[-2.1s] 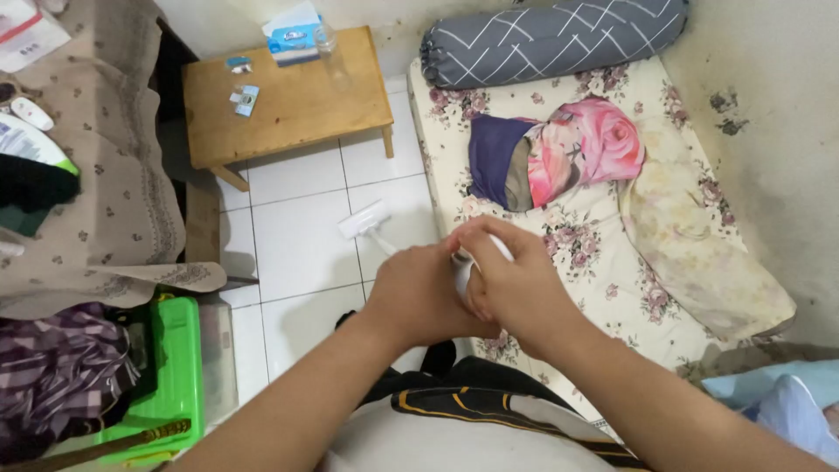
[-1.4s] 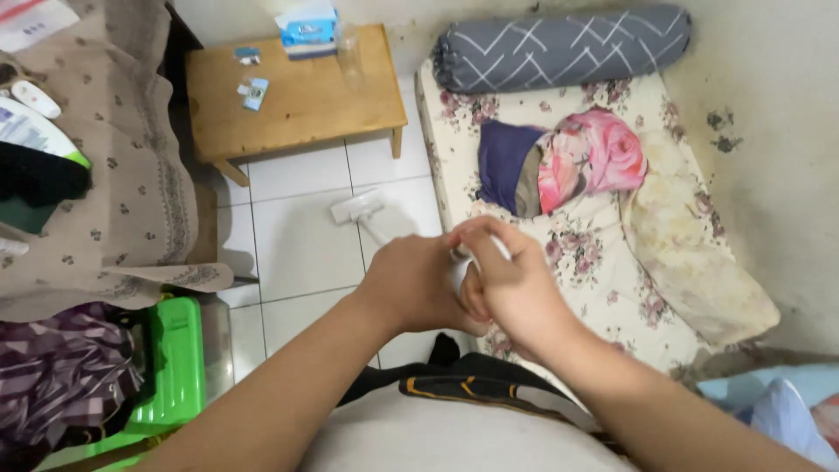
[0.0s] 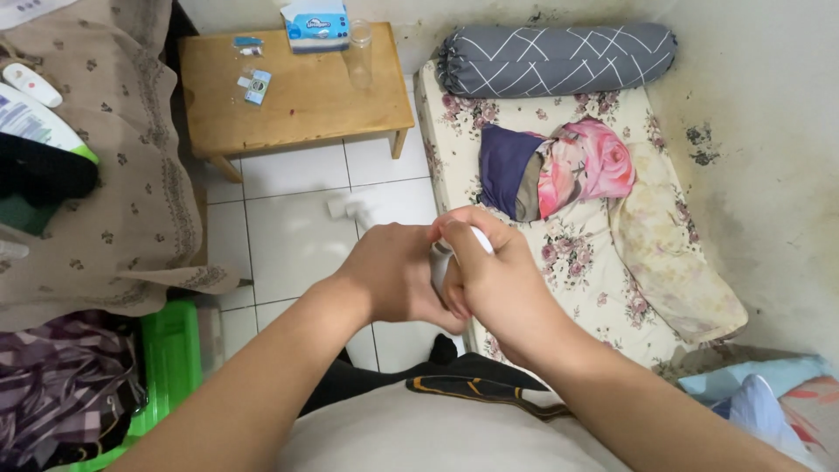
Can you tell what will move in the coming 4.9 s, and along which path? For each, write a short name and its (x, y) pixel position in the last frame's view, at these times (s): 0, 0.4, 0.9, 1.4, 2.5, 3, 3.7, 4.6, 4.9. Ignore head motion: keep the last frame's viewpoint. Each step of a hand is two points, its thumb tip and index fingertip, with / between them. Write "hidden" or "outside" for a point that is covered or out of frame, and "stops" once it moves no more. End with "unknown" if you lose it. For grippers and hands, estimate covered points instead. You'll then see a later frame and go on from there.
white stick vacuum cleaner: (440, 262) (464, 272) (489, 279) (479, 290) (369, 300) (337, 302) (356, 291) (440, 292) (445, 272)
left hand: (460, 327)/(429, 276) (481, 346)/(455, 301) (511, 367)/(475, 308) (499, 340)/(480, 271) (381, 381)/(364, 319) (342, 369)/(348, 306) (362, 361)/(354, 308) (433, 368)/(425, 306) (446, 334)/(426, 281)
right hand: (445, 229)/(433, 245) (478, 228)/(458, 248) (503, 232)/(483, 256) (482, 264)/(474, 279) (383, 257)/(362, 278) (348, 265)/(327, 283) (363, 252)/(344, 274) (409, 329)/(411, 254) (424, 291)/(428, 249)

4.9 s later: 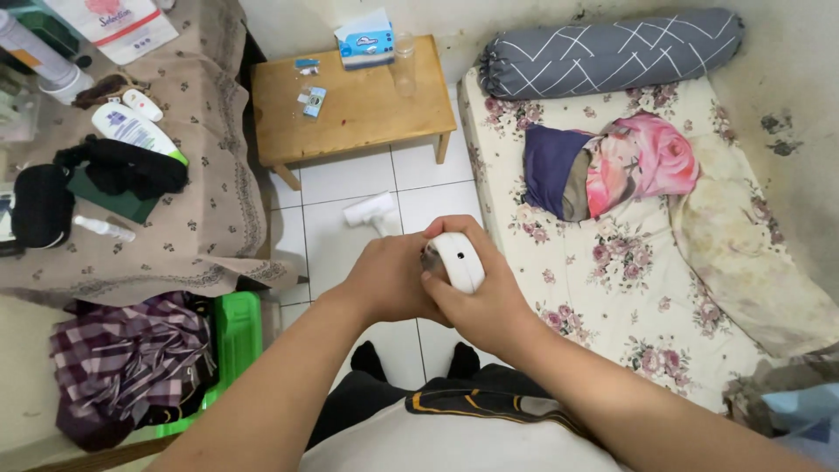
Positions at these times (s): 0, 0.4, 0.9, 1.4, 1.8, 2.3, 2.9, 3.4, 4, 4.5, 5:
white stick vacuum cleaner: (450, 262) (453, 256) (425, 269) (387, 253) (378, 261) (340, 270) (336, 274) (383, 257) (467, 262) (467, 292) (434, 296)
left hand: (453, 323)/(436, 272) (471, 334)/(454, 272) (444, 343)/(431, 287) (380, 340)/(389, 302) (373, 328)/(372, 278) (335, 334)/(348, 271) (336, 349)/(355, 271) (388, 362)/(400, 290) (480, 352)/(463, 301) (481, 357)/(460, 277) (453, 363)/(430, 310)
right hand: (425, 279)/(428, 238) (421, 276)/(426, 229) (388, 295)/(393, 243) (342, 289)/(349, 234) (349, 289)/(351, 239) (323, 291)/(318, 247) (322, 293)/(320, 249) (357, 282)/(347, 246) (460, 289)/(441, 256) (468, 313)/(449, 286) (435, 320)/(414, 291)

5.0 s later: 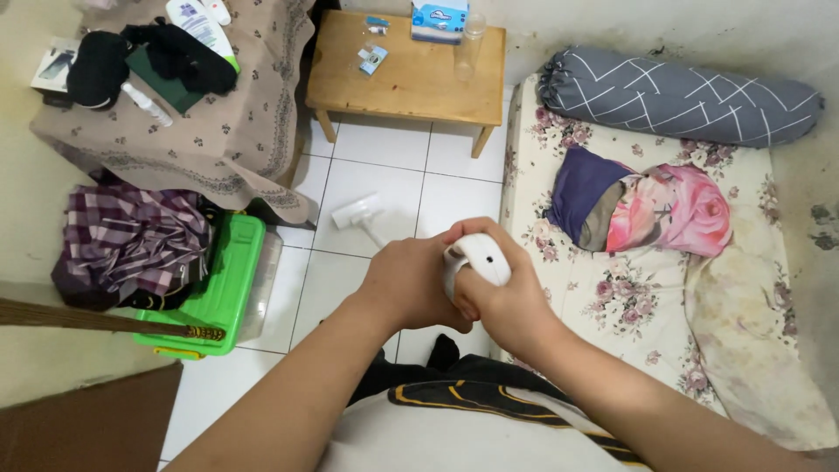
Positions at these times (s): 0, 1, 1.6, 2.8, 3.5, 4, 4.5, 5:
white stick vacuum cleaner: (464, 260) (327, 229) (285, 224) (260, 229) (280, 226) (330, 249) (359, 262) (365, 288)
left hand: (463, 330)/(453, 275) (304, 312)/(342, 240) (267, 294)/(297, 233) (246, 296)/(283, 238) (253, 315)/(296, 251) (301, 344)/(340, 270) (333, 345)/(351, 291) (344, 351)/(359, 284)
right hand: (462, 280)/(449, 246) (308, 246)/(312, 204) (248, 231)/(266, 195) (210, 227)/(228, 204) (238, 230)/(254, 199) (295, 259)/(301, 228) (330, 275)/(332, 248) (337, 298)/(334, 275)

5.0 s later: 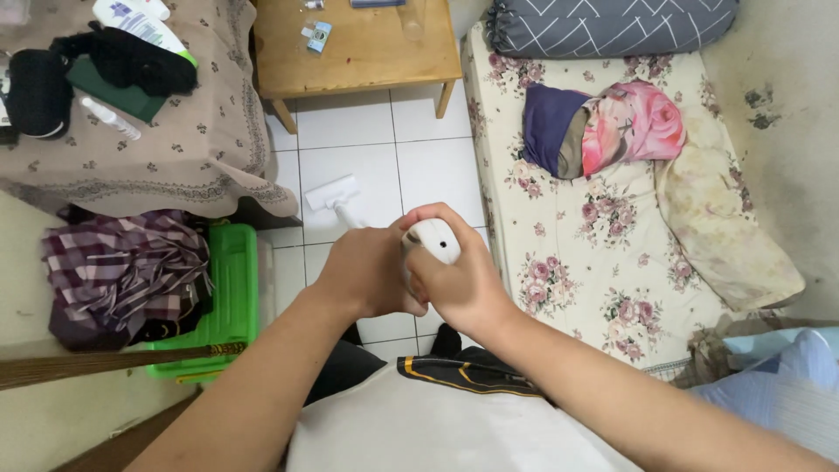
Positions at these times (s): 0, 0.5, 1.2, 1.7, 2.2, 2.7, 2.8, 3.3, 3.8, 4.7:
white stick vacuum cleaner: (425, 243) (451, 253) (532, 249) (529, 227) (450, 182) (371, 133) (372, 125) (357, 110) (403, 109) (430, 125)
left hand: (416, 310)/(408, 246) (464, 305)/(445, 244) (546, 313)/(520, 222) (546, 274)/(505, 226) (426, 185)/(426, 175) (385, 180)/(401, 155) (375, 175)/(389, 160) (387, 194)/(376, 122) (411, 190)/(417, 134) (454, 199)/(447, 125)
right hand: (410, 255)/(399, 234) (451, 266)/(439, 243) (540, 259)/(530, 237) (553, 239)/(532, 216) (460, 180)/(442, 159) (389, 148)/(382, 138) (369, 121)/(362, 111) (365, 120)/(362, 107) (404, 119)/(400, 108) (450, 136)/(437, 119)

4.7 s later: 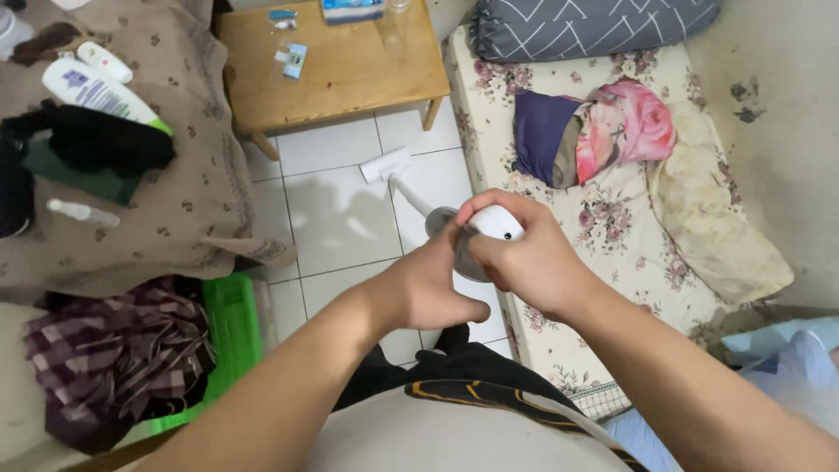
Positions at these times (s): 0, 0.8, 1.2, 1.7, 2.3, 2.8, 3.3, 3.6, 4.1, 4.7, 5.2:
white stick vacuum cleaner: (451, 228) (490, 224) (483, 204) (524, 215) (537, 215) (539, 231) (544, 240) (532, 235) stops
left hand: (481, 312)/(465, 215) (503, 290)/(487, 240) (506, 279)/(482, 201) (501, 243)/(510, 196) (572, 271)/(559, 208) (578, 293)/(568, 209) (583, 303)/(561, 221) (558, 297)/(540, 226) (551, 294)/(541, 218) (540, 293)/(533, 233) (536, 298)/(526, 244)
right hand: (476, 248)/(460, 227) (497, 210)/(482, 186) (519, 205)/(522, 193) (542, 175)/(543, 169) (536, 187)/(536, 182) (538, 200)/(538, 194) (552, 206)/(549, 203) (539, 211)/(539, 209) (546, 210)/(544, 207) (543, 210)/(539, 210) (541, 207)/(536, 208)

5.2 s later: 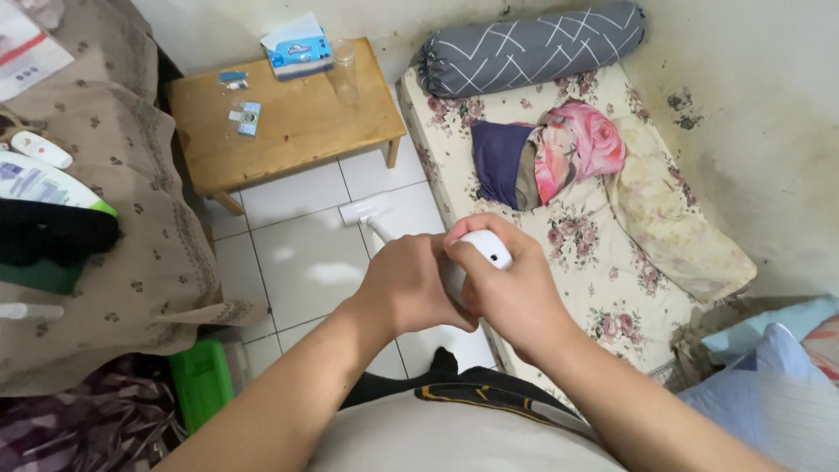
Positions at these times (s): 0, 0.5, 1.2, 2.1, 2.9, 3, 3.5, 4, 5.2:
white stick vacuum cleaner: (455, 269) (447, 272) (441, 240) (510, 277) (544, 280) (543, 277) (551, 287) (528, 280) (413, 246)
left hand: (470, 329)/(458, 275) (459, 332)/(454, 276) (446, 303)/(436, 240) (499, 317)/(497, 252) (512, 288)/(520, 253) (521, 295)/(527, 253) (525, 275)/(526, 265) (528, 289)/(511, 257) (421, 271)/(425, 236)
right hand: (451, 243)/(450, 243) (442, 251)/(438, 250) (424, 241)/(423, 220) (519, 258)/(510, 234) (549, 268)/(548, 244) (549, 270)/(549, 245) (553, 277)/(556, 253) (532, 269)/(533, 249) (409, 236)/(412, 212)

